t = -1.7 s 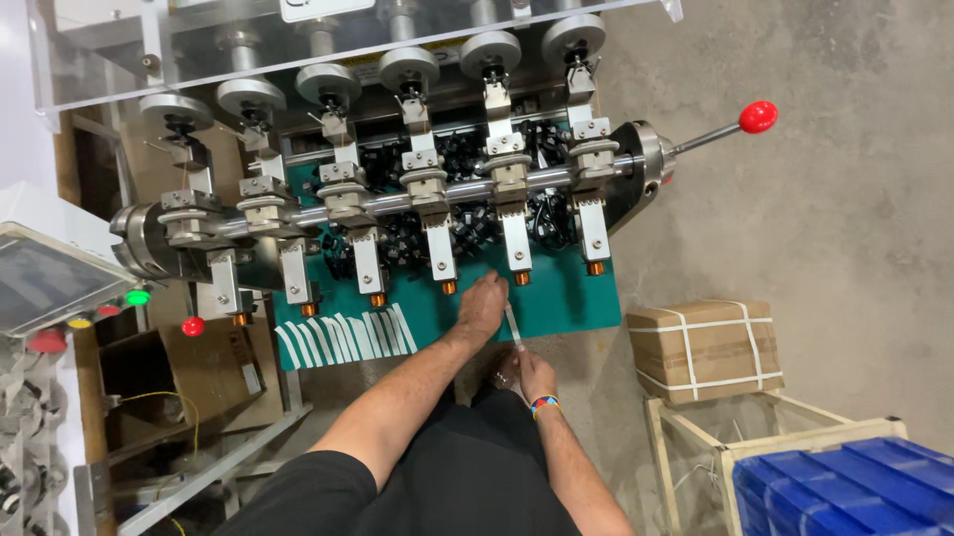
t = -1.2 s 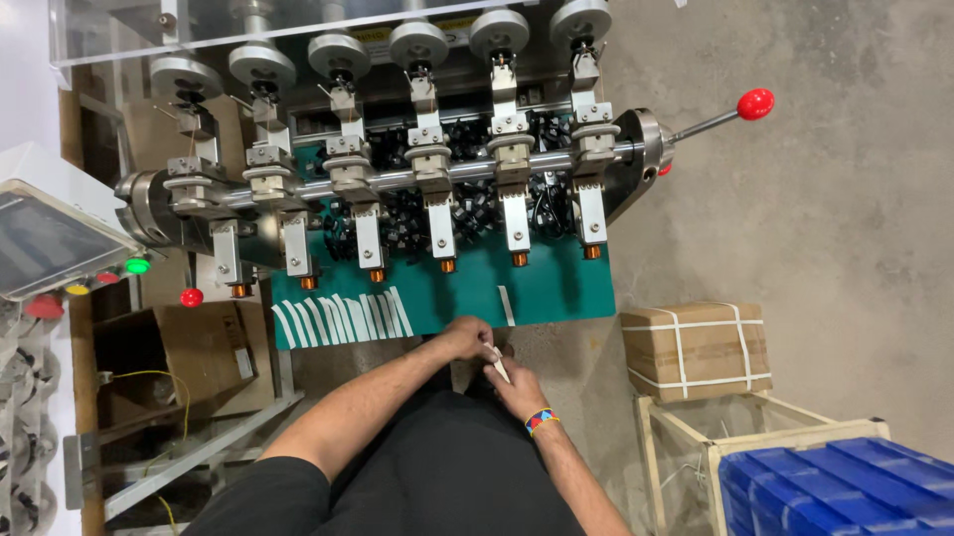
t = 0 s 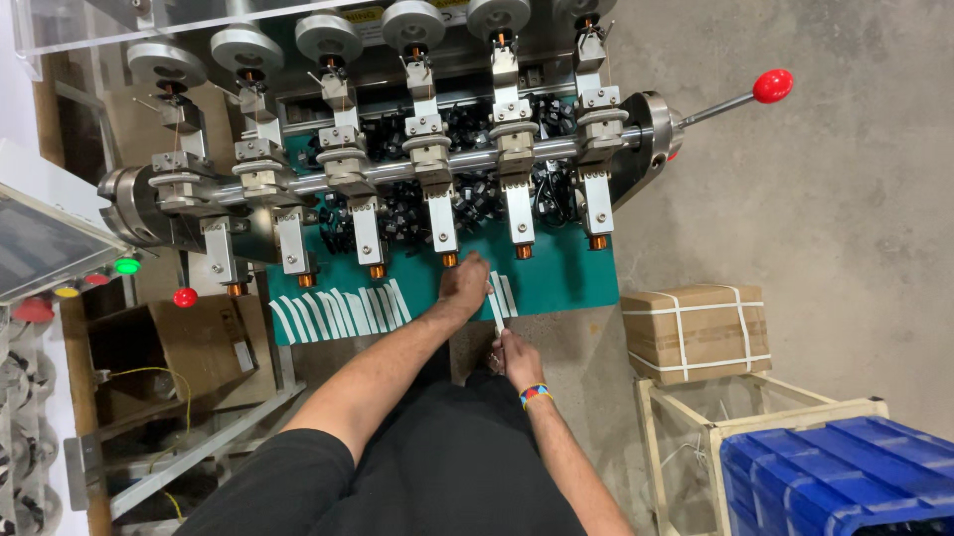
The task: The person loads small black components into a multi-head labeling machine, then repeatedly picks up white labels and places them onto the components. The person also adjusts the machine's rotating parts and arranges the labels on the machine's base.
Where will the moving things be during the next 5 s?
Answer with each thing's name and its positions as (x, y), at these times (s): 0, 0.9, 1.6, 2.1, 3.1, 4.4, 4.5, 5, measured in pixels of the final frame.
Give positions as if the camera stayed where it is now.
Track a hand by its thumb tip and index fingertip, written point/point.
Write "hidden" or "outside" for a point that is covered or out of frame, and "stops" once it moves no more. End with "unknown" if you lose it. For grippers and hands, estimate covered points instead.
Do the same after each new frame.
roll of masking tape: (501, 354) (494, 360) (485, 358) (466, 359) (466, 364) (448, 340) (441, 354) (447, 362)
white tape strip: hidden hidden hidden hidden (454, 329) (452, 304) stops
left hand: (494, 281)/(486, 276) (475, 262)/(476, 273) (469, 267)/(465, 275) (466, 344)/(455, 326) (452, 312)/(444, 307) (438, 320)/(424, 292) (441, 347)/(429, 325) (422, 282)/(422, 274)
right hand: (503, 323)/(491, 342) (488, 323)/(480, 347) (482, 324)/(472, 345) (451, 353)/(455, 360) (457, 338)/(448, 356) (429, 334)/(434, 344) (422, 352)/(429, 354) (432, 323)/(430, 346)

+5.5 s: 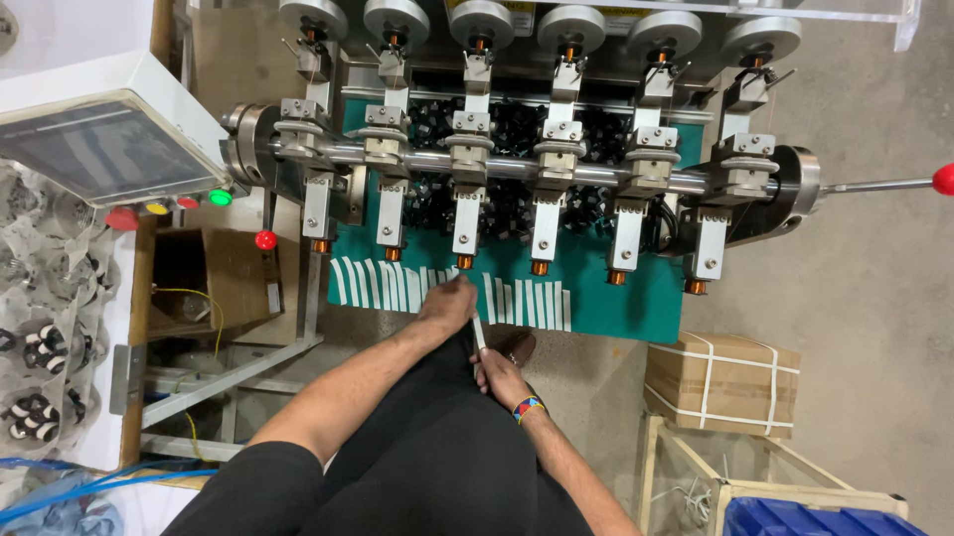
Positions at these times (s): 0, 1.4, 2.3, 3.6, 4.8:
roll of masking tape: (483, 369) (470, 350) (508, 345) (388, 164) (388, 164)
black-handled scissors: (660, 226) (660, 226) (660, 226) (604, 252) (878, 144)
white tape strip: (479, 331) (480, 298) (480, 298) hidden hidden
left hand: (473, 309)/(469, 310) (466, 340)/(460, 324) (396, 372)/(390, 373) (379, 365)/(379, 370) (779, 110)/(751, 120)
right hand: (477, 341)/(466, 357) (453, 347)/(452, 351) (482, 362)/(487, 350) (585, 278)/(598, 260) (840, 173)/(833, 133)

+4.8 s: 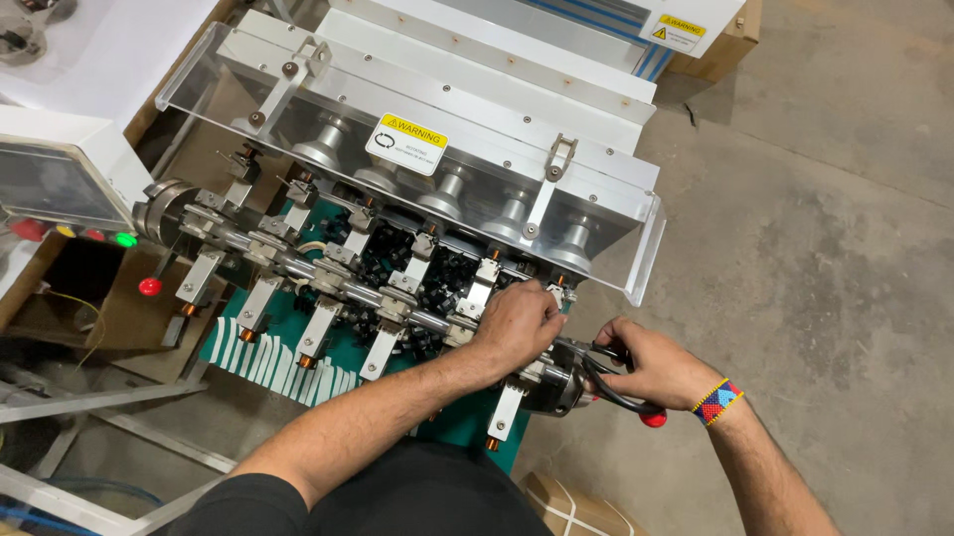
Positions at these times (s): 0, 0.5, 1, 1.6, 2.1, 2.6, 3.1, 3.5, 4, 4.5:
black-handled scissors: (599, 369) (617, 395) (525, 358) (453, 330) (453, 348) (383, 299) (337, 278) (307, 275) (276, 247) (252, 262)
left hand: (565, 319)/(549, 319) (532, 315)/(524, 310) (493, 300)/(472, 300) (432, 269)/(415, 271) (418, 258)/(407, 262) (374, 247)/(359, 247) (299, 211)/(287, 209) (312, 208)/(305, 211) (235, 174)/(223, 176) (245, 183)/(237, 183)
right hand: (591, 381)/(603, 348) (605, 413)/(625, 375) (513, 367)/(539, 326) (439, 343)/(476, 297) (446, 361)/(463, 327) (372, 310)/(408, 263) (311, 299)/(363, 253) (294, 285)/(324, 254) (247, 262)/(301, 223) (244, 291)/(269, 258)

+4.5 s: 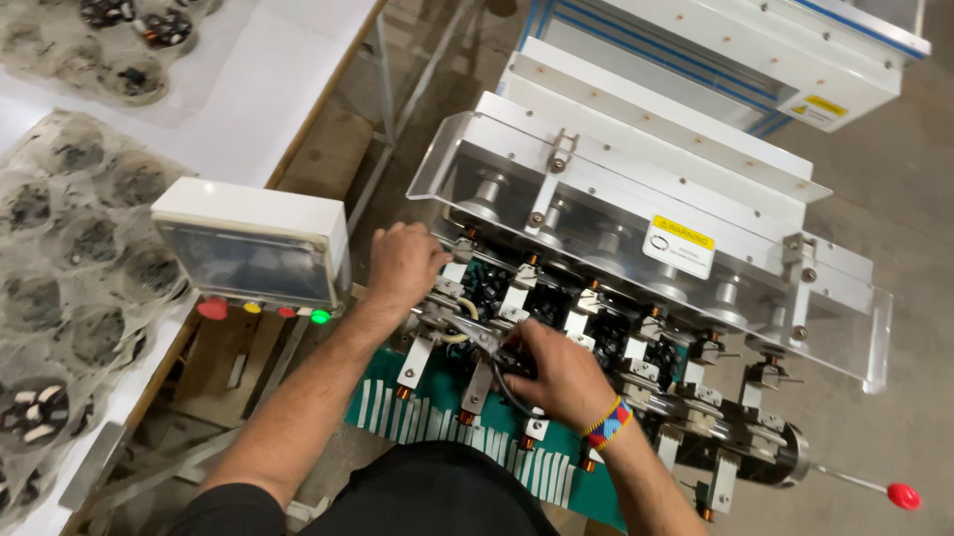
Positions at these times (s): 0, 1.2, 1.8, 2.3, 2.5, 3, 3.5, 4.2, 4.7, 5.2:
black-handled scissors: (499, 353) (660, 436) stops
black bobbin with copper coil: (709, 519) (709, 519) (709, 519) (705, 515) (702, 513) outside (546, 530) (606, 523) (545, 528) (571, 530)
white tape strip: (568, 485) (568, 485) (568, 485) (568, 485) (568, 485) (568, 485) (568, 485) (568, 485) (567, 484) (564, 524)
left hand: (452, 259)/(440, 258) (727, 514)/(723, 485) (622, 511)/(627, 506) outside outside outside (531, 524)/(544, 496) (580, 513)/(575, 487) (531, 525)/(521, 497) (550, 528)/(563, 486)
right hand: (504, 386)/(518, 349) (573, 533)/(577, 517) (685, 513)/(667, 495) (684, 487)/(662, 490) (687, 485)/(666, 490) (581, 532)/outside outside outside (574, 474)/(574, 460) (566, 529)/(567, 505)

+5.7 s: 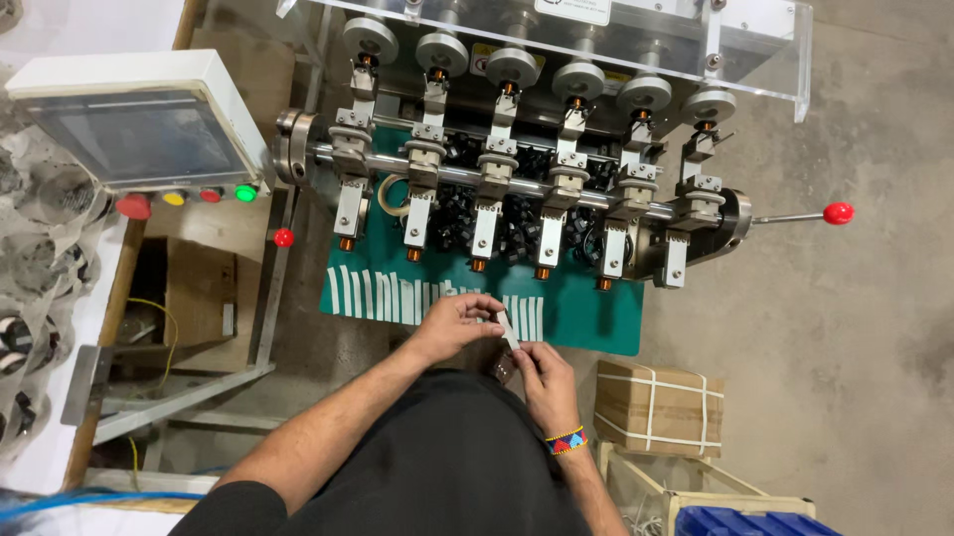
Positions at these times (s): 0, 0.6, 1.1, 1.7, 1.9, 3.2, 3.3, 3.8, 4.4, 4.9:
black bobbin with copper coil: (496, 320) (508, 331) (532, 352) (595, 322) (607, 311) stops
black bobbin with copper coil: (605, 283) (605, 283) (605, 283) (605, 283) (605, 283) (510, 331) (514, 313) (526, 297) (528, 323) (514, 312)
white tape strip: (540, 319) (540, 319) (540, 319) (540, 319) (540, 319) (540, 319) (540, 319) (540, 319) (528, 348) (524, 328)
left hand: (497, 328)/(501, 308) (495, 347)/(519, 298) (533, 351)/(522, 311) (645, 283)/(639, 280) (582, 320)/(584, 313) (501, 340)/(513, 314) (508, 326)/(516, 303) (524, 311)/(518, 294) (529, 336)/(522, 306) (515, 324)/(517, 299)
right hand: (519, 353)/(515, 353) (526, 330)/(526, 317) (545, 360)/(543, 344) (588, 327)/(593, 317) (602, 328)/(599, 320) (535, 313)/(530, 319) (534, 321)/(525, 333) (538, 340)/(534, 331) (541, 339)/(537, 330) (530, 347)/(525, 352)

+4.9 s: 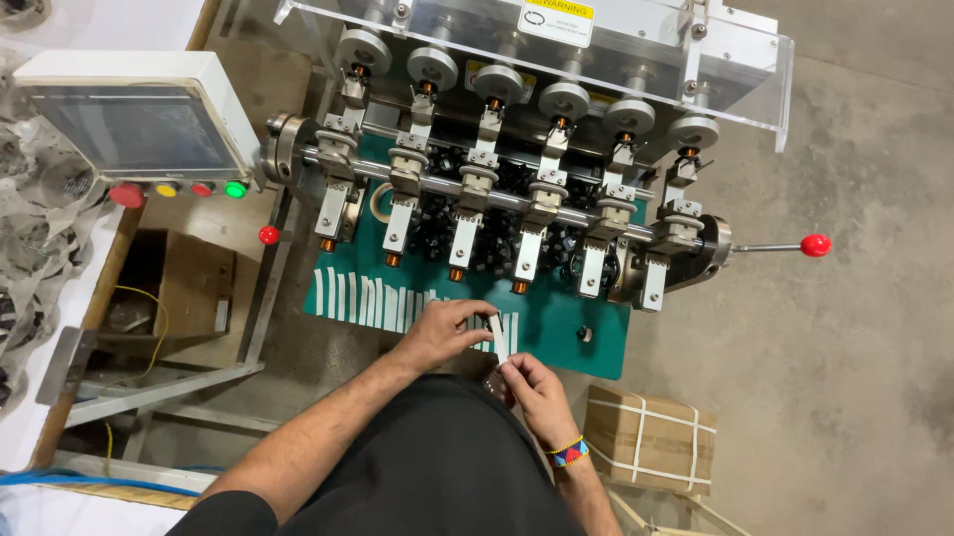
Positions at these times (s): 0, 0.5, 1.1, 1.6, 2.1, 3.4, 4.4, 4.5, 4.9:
black bobbin with copper coil: (487, 323) (473, 338) (478, 350) (571, 335) stops
black bobbin with copper coil: (520, 286) (520, 286) (520, 286) (520, 286) (520, 286) (475, 328) (471, 326) (473, 336) (486, 330)
white tape strip: (514, 332) (514, 332) (514, 332) (514, 332) (514, 332) (514, 332) (514, 332) (514, 332) (487, 361)
left hand: (489, 336)/(494, 311) (465, 343)/(485, 328) (479, 360)/(485, 313) (529, 248)/(522, 235) (510, 322)/(518, 311) (465, 340)/(479, 317) (481, 334)/(468, 318) (483, 346)/(472, 325) (489, 344)/(490, 308)
right hand: (504, 360)/(498, 365) (489, 340)/(491, 330) (482, 365)/(487, 346) (559, 342)/(565, 328) (527, 360)/(527, 345) (501, 323)/(495, 332) (520, 327)/(520, 314) (515, 320)/(515, 308) (499, 355)/(500, 337)

